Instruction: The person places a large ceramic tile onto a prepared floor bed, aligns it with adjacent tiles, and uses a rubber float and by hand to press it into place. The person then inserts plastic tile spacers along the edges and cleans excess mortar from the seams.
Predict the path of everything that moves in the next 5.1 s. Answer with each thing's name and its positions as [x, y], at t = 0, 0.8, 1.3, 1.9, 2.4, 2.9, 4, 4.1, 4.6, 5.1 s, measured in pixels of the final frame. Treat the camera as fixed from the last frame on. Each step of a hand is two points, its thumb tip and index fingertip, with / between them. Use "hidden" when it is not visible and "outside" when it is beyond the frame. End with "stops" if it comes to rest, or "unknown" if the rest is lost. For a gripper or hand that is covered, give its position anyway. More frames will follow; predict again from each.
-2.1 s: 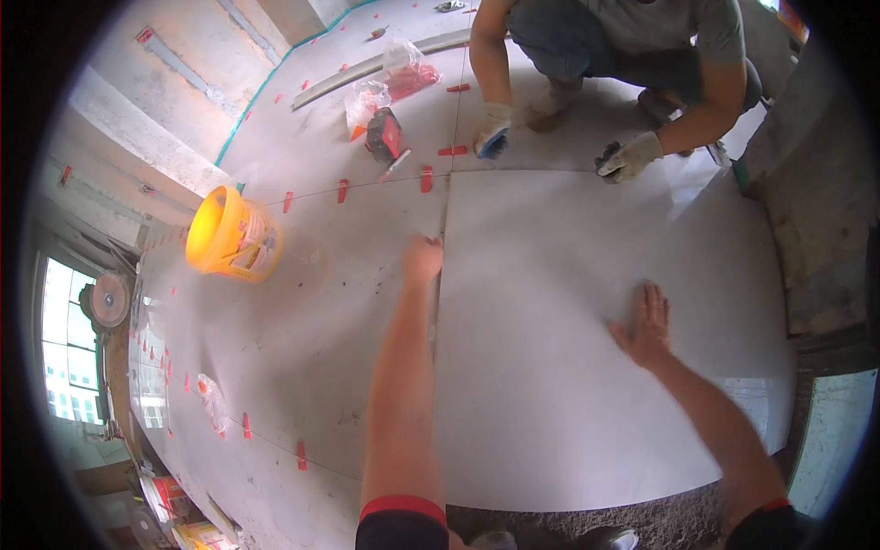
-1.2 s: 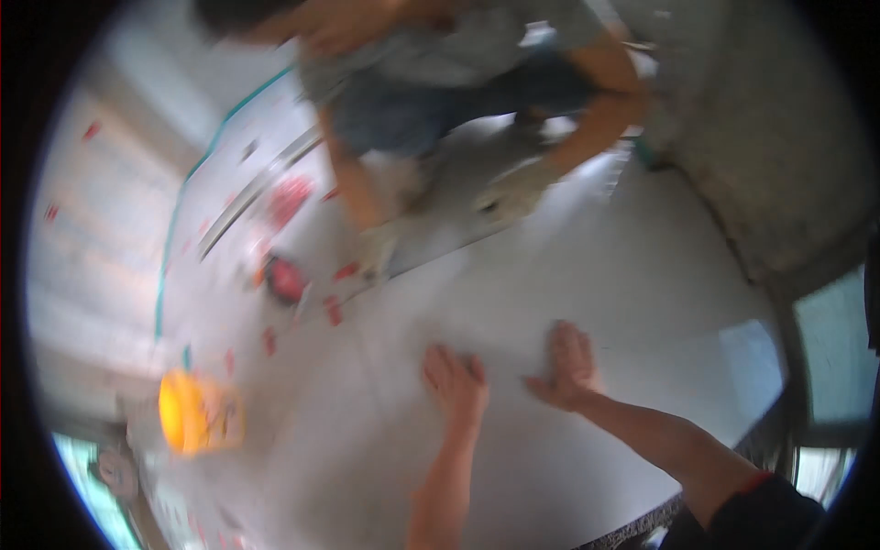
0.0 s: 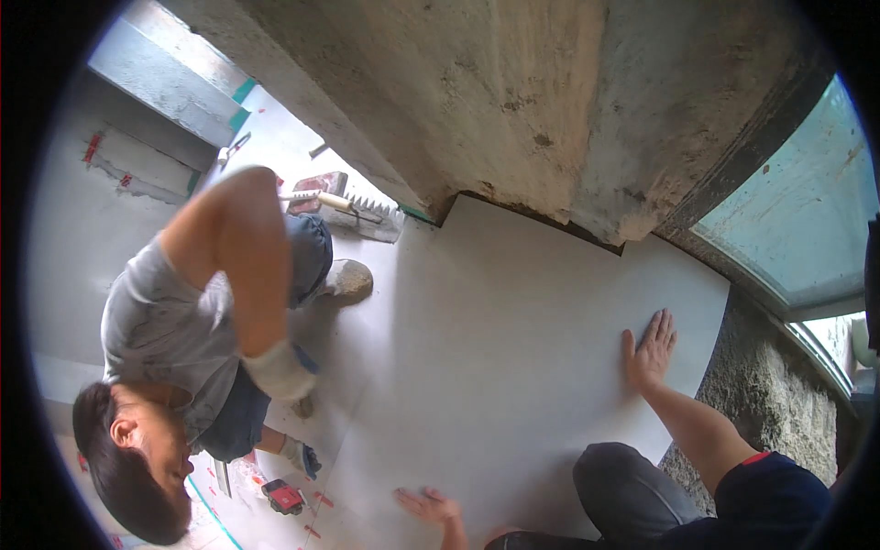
red rubber float with white handle: [318, 192] [318, 192] [318, 192] [318, 192] [318, 192] [318, 192] [318, 192] [318, 194] [302, 221] [274, 232]
right hand: [633, 336]/[664, 314] [640, 345]/[669, 321] [637, 342]/[669, 320] [657, 274]/[682, 253] [659, 277]/[682, 254] [665, 273]/[684, 255] [299, 212]/[304, 203] [300, 203]/[302, 185] [280, 232]/[274, 233] [290, 199]/[287, 193]

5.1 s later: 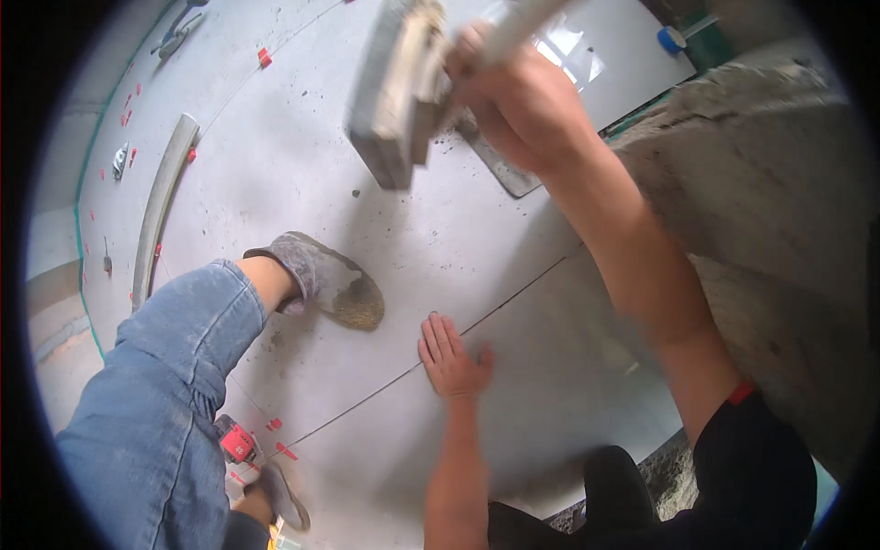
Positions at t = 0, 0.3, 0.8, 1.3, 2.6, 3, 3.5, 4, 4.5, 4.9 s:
red rubber float with white handle: [399, 89] [628, 386] [651, 420] [651, 426] [624, 403] [610, 354] [593, 349] [552, 369] [456, 411] [416, 413]
left hand: [500, 336]/[463, 307] [497, 327]/[464, 303] [546, 420]/[521, 412] [534, 417]/[508, 412] [507, 414]/[482, 411] [540, 422]/[514, 416] [547, 421]/[519, 413] [493, 428]/[459, 421] [413, 452]/[378, 453] [410, 451]/[377, 450]
right hand: [510, 75]/[515, 59] [668, 425]/[676, 424] [641, 470]/[639, 470] [654, 466]/[637, 470] [637, 442]/[623, 444] [624, 412]/[627, 393] [610, 394]/[610, 386] [578, 409]/[578, 403] [482, 450]/[498, 442] [435, 449]/[459, 442]

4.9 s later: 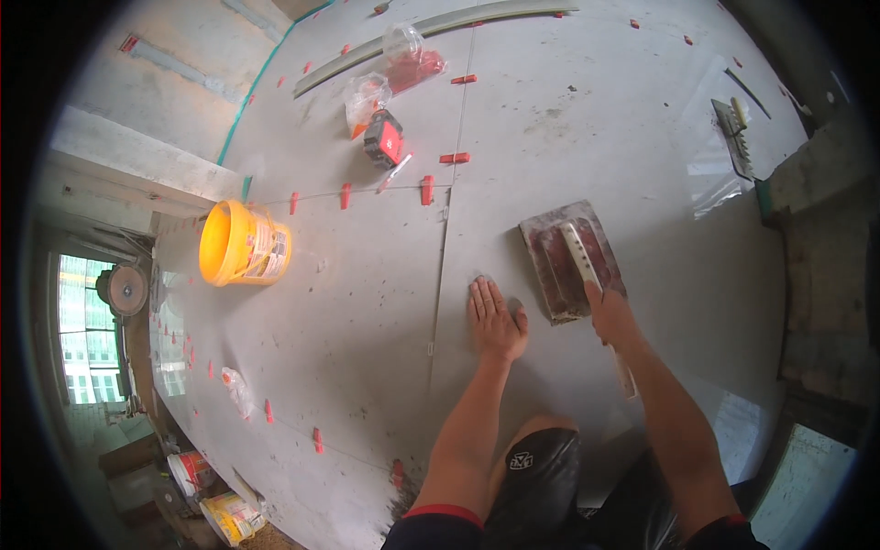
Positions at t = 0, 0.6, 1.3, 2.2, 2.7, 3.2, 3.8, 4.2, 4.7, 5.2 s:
red rubber float with white handle: [572, 261] [553, 265] [521, 266] [657, 351] [625, 431] [610, 389] [589, 388] [584, 392] [579, 364] [524, 336]
left hand: [519, 308]/[488, 282] [494, 351]/[461, 328] [502, 347]/[469, 324] [602, 499]/[615, 476] [491, 461]/[471, 442] [491, 462]/[474, 444] [431, 456]/[425, 457] [471, 411]/[448, 399] [483, 403]/[447, 383] [475, 405]/[442, 384]
right hand: [591, 283]/[600, 307] [583, 282]/[586, 312] [554, 276]/[564, 307] [688, 377]/[686, 398] [657, 472]/[662, 480] [635, 430]/[644, 430] [612, 416]/[628, 414] [615, 414]/[622, 435] [609, 392]/[613, 411] [550, 359]/[565, 369]

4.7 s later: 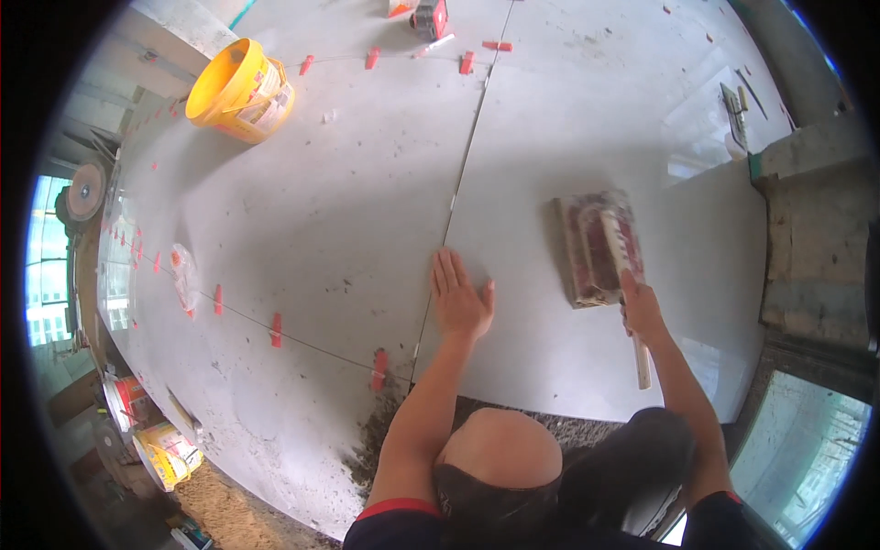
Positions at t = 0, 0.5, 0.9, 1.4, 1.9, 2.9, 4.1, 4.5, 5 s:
red rubber float with white handle: [600, 247] [549, 207] [597, 172] [624, 145] [648, 207] [722, 315] [706, 355] [722, 273] [737, 229]
left hand: [491, 283]/[454, 255] [482, 285]/[447, 257] [499, 267]/[460, 234] [495, 269]/[453, 237] [495, 267]/[455, 232] [470, 249]/[446, 219] [564, 247]/[549, 207] [591, 239]/[577, 194] [589, 231]/[572, 184]
right hand: [631, 276]/[629, 304] [578, 230]/[583, 253] [630, 212]/[623, 239] [637, 187]/[631, 214] [657, 235]/[653, 249] [718, 344]/[693, 354] [701, 381]/[680, 395] [724, 301]/[706, 315] [745, 261]/[721, 278]

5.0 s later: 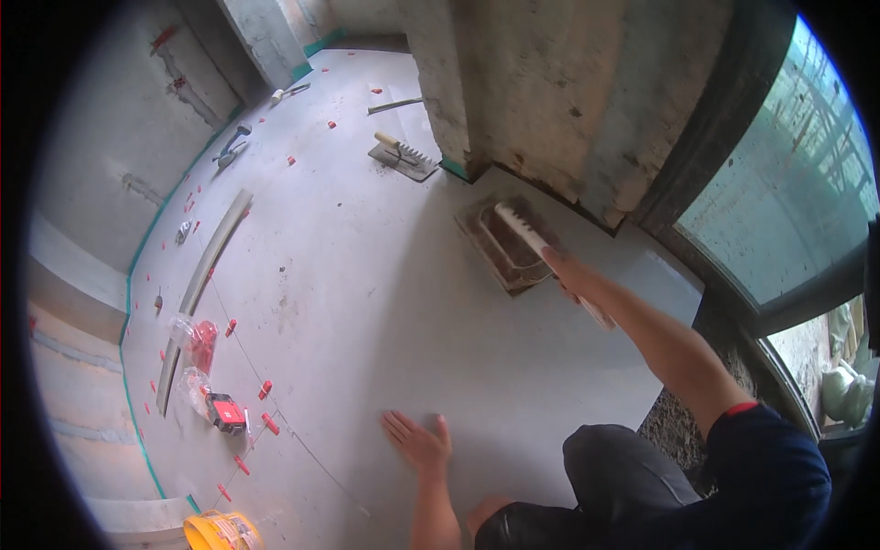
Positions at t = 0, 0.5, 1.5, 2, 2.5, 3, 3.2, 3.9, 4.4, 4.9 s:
red rubber float with white handle: [510, 243] [518, 236] [436, 343] [376, 390] [341, 400] [358, 400] [385, 370] [669, 360] [649, 320] [662, 302]
left hand: [440, 418]/[394, 413] [439, 404]/[393, 396] [403, 438]/[363, 442] [376, 451]/[348, 467] [371, 457]/[343, 472] [370, 457]/[344, 470] [371, 458]/[344, 470] [503, 385]/[460, 394] unknown
right hand: [545, 255]/[553, 283] [537, 257]/[549, 282] [466, 350]/[491, 365] [406, 393]/[429, 391] [371, 399]/[403, 408] [388, 395]/[417, 403] [437, 380]/[466, 382] [694, 381]/[690, 408] [671, 342]/[663, 365] [674, 339]/[663, 357]

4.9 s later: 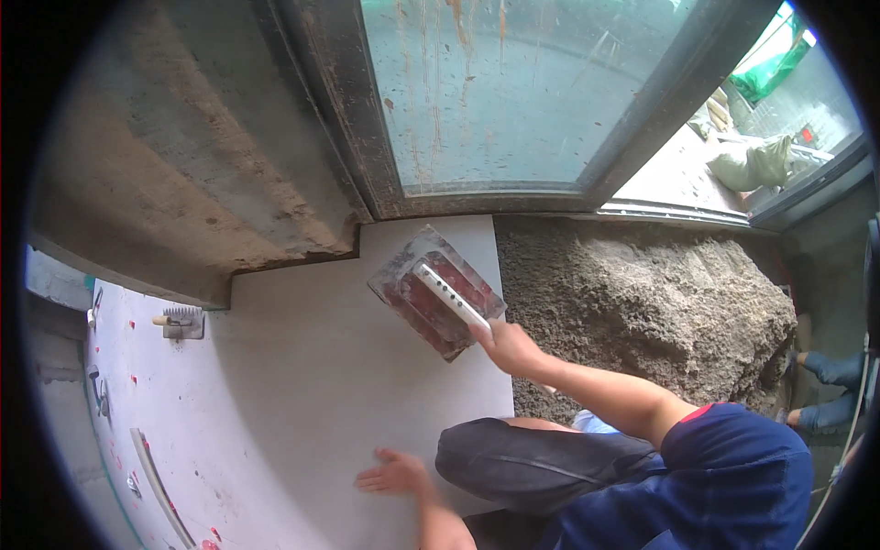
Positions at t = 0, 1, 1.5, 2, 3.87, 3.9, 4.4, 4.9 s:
red rubber float with white handle: [436, 293] [356, 328] [293, 345] [260, 393] [413, 527] [415, 526] [424, 531] [409, 514]
left hand: [379, 450]/[359, 478] [377, 448]/[353, 476] [375, 440]/[348, 466] [368, 439]/[341, 465] [487, 534]/outside [487, 534]/outside [484, 536]/outside [482, 536]/outside
right hand: [471, 322]/[482, 334] [390, 344]/[414, 351] [301, 349]/[329, 353] [276, 380]/[306, 377] [419, 513]/[424, 489] [424, 512]/[428, 489] [429, 518]/[429, 499] [411, 506]/[410, 481]

